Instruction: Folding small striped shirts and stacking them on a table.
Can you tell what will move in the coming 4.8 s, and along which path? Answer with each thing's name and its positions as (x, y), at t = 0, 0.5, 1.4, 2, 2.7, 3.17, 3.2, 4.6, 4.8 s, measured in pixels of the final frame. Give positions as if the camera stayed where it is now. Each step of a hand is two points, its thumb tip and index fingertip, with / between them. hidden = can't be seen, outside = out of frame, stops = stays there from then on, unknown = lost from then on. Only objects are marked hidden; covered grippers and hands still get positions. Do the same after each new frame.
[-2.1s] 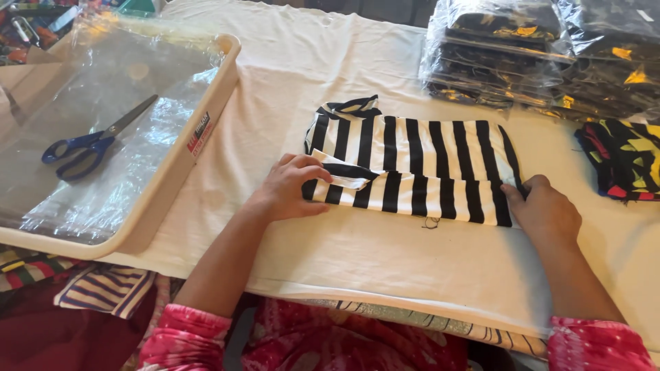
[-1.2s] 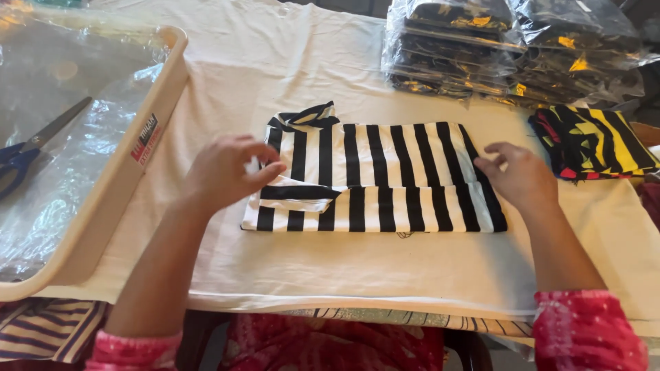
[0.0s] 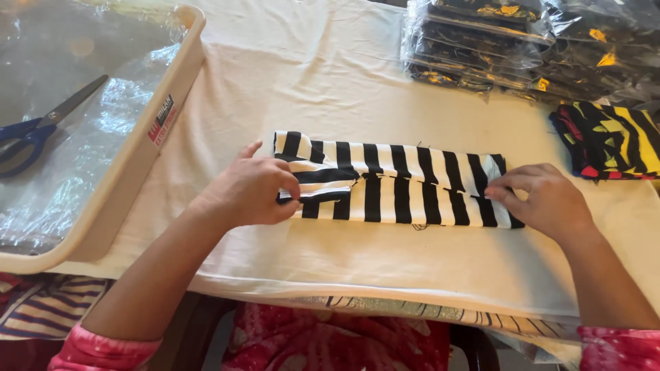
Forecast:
black and white striped shirt: (397, 183) (387, 187) (375, 183) (357, 180) (355, 182) (356, 182) (355, 182) (377, 180) (375, 181)
left hand: (293, 199)/(296, 194) (316, 190)/(297, 132) (386, 141)/(383, 141) (378, 158)/(366, 130) (386, 209)/(368, 152) (387, 208)/(365, 152) (387, 208)/(365, 152) (352, 152)/(336, 113) (344, 144)/(340, 124)
right hand: (495, 188)/(498, 182) (481, 172)/(507, 170) (435, 150)/(459, 107) (405, 164)/(406, 139) (417, 172)/(434, 178) (414, 171)/(416, 166) (414, 169)/(414, 164) (402, 158)/(415, 156) (398, 159)/(413, 138)

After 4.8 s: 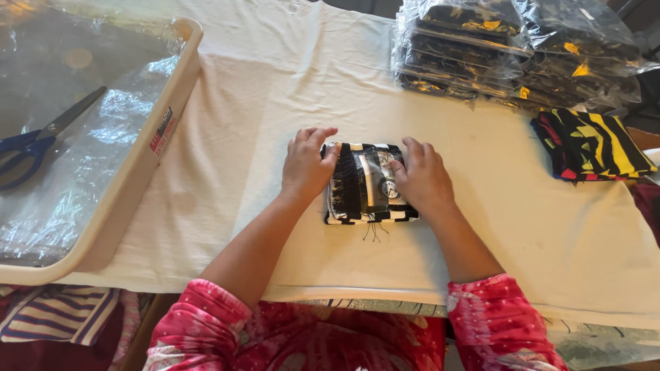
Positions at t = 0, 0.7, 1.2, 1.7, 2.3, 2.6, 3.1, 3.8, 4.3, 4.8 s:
black and white striped shirt: (369, 183) (383, 186) (387, 159) (380, 169) (468, 123) (624, 86) (609, 130) (602, 137) stops
left hand: (338, 148)/(334, 128) (397, 207)/(388, 152) (380, 193)/(371, 143) (339, 149)/(367, 144) (350, 144)/(348, 142) (353, 151)/(348, 144) (352, 156)/(343, 143) (363, 158)/(352, 143) (312, 211)/(319, 193) (62, 290)/(36, 285)
right hand: (391, 162)/(405, 141) (391, 169)/(406, 171) (409, 142)/(391, 138) (431, 140)/(386, 139) (480, 125)/(473, 112) (628, 100)/(637, 84) (617, 150)/(619, 140) (647, 166)/outside (400, 178)/(403, 153) (405, 169)/(405, 155)

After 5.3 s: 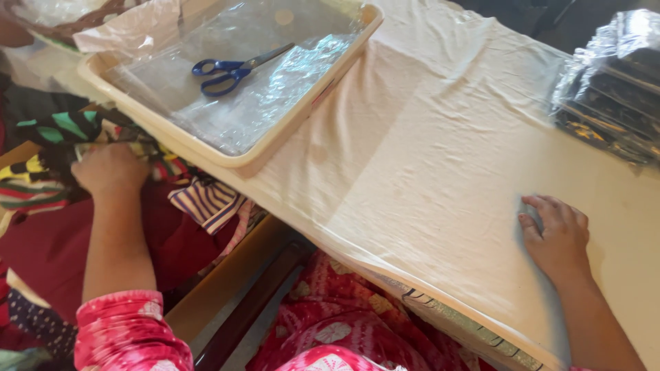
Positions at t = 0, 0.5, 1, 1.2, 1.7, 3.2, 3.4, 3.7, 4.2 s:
yellow and black striped shirt: (77, 165) (120, 161) (195, 160) (389, 168) (486, 209) (615, 204) (540, 197) (513, 193) (526, 195)
left hand: (139, 159)/(125, 154) (86, 168)/(86, 166) (182, 57)/(163, 58) (505, 52)/(444, 57) (527, 166)/(515, 153) (499, 126)/(535, 95) (477, 77)/(495, 65) (448, 115)/(451, 92) (435, 197)/(438, 188)
right hand: (525, 217)/(528, 200) (528, 221)/(531, 203) (531, 216)/(534, 199) (530, 217)/(536, 201) (608, 216)/(612, 211) unknown

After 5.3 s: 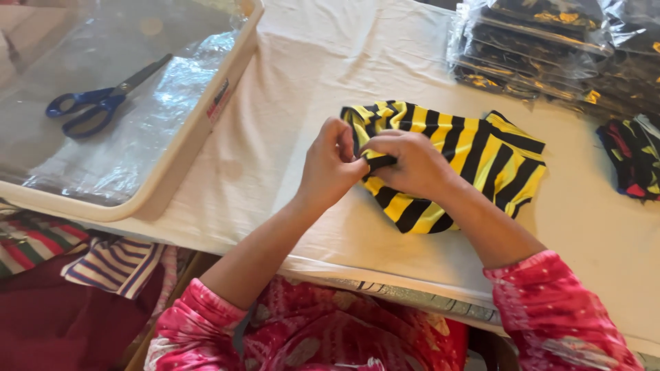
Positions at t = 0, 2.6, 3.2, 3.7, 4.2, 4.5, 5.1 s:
yellow and black striped shirt: (449, 165) (474, 173) (425, 166) (428, 178) (427, 174) (428, 168) (419, 165)
left hand: (363, 161)/(350, 143) (350, 71)/(362, 53) (347, 233)/(353, 208) (309, 213)/(322, 212) (322, 150)/(337, 143) (327, 153)/(324, 144) (322, 172)/(308, 133)

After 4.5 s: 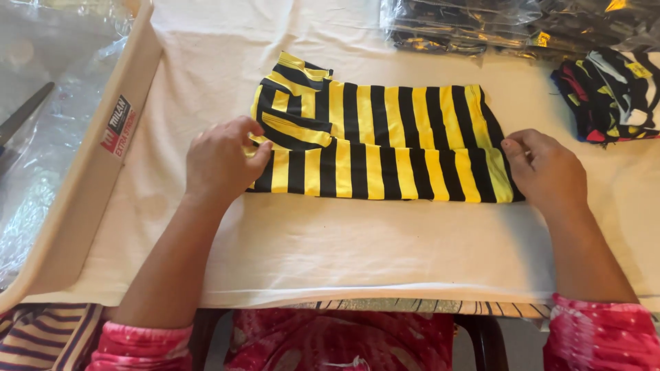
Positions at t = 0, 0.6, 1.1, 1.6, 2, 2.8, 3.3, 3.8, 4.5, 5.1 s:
yellow and black striped shirt: (379, 140) (370, 138) (374, 144) (372, 151) (377, 158) (376, 166) (363, 168) (373, 167) (385, 170) (362, 185)
left hand: (265, 144)/(259, 135) (264, 166)/(242, 124) (253, 191)/(251, 147) (243, 219)/(245, 177) (239, 208)/(238, 175) (232, 220)/(244, 216) (261, 172)/(274, 149) (264, 127)/(279, 115) (283, 98)/(294, 83) (247, 190)/(258, 191)
right hand: (504, 143)/(511, 142) (484, 157)/(517, 166) (485, 168)/(516, 169) (485, 173)/(519, 161) (501, 160)/(536, 159) (500, 152)/(519, 158) (480, 179)/(485, 168) (486, 173)/(491, 154) (463, 112)/(457, 94) (490, 189)/(487, 179)

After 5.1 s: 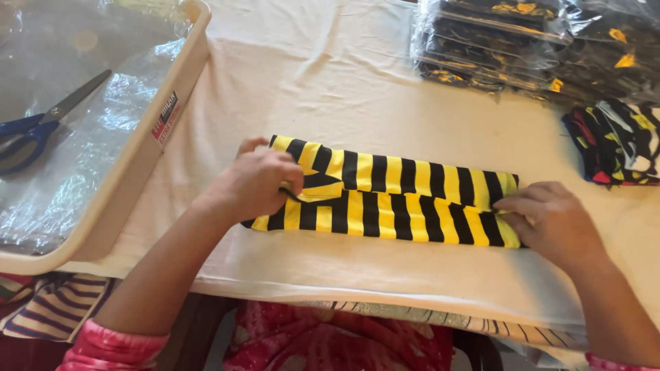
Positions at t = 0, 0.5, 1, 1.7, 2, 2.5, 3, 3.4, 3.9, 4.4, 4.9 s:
yellow and black striped shirt: (387, 196) (389, 199) (396, 197) (352, 196) (351, 196) (351, 198) (348, 195) (349, 195) (351, 199) (349, 197) (370, 199)
left hand: (281, 189)/(292, 191) (319, 171)/(312, 150) (331, 194)/(294, 137) (355, 222)/(349, 167) (355, 224)/(348, 164) (362, 247)/(366, 204) (360, 246)/(359, 206) (360, 246)/(357, 207) (353, 224)/(346, 196) (359, 241)/(361, 194) (357, 225)/(345, 193)
right hand: (506, 213)/(503, 202) (503, 194)/(527, 194) (499, 192)/(512, 180) (421, 169)/(425, 140) (397, 197)/(404, 162) (427, 168)/(433, 167) (422, 187)/(441, 191) (424, 182)/(425, 173) (421, 186)/(417, 182) (422, 181)/(432, 176) (436, 184)/(437, 172)

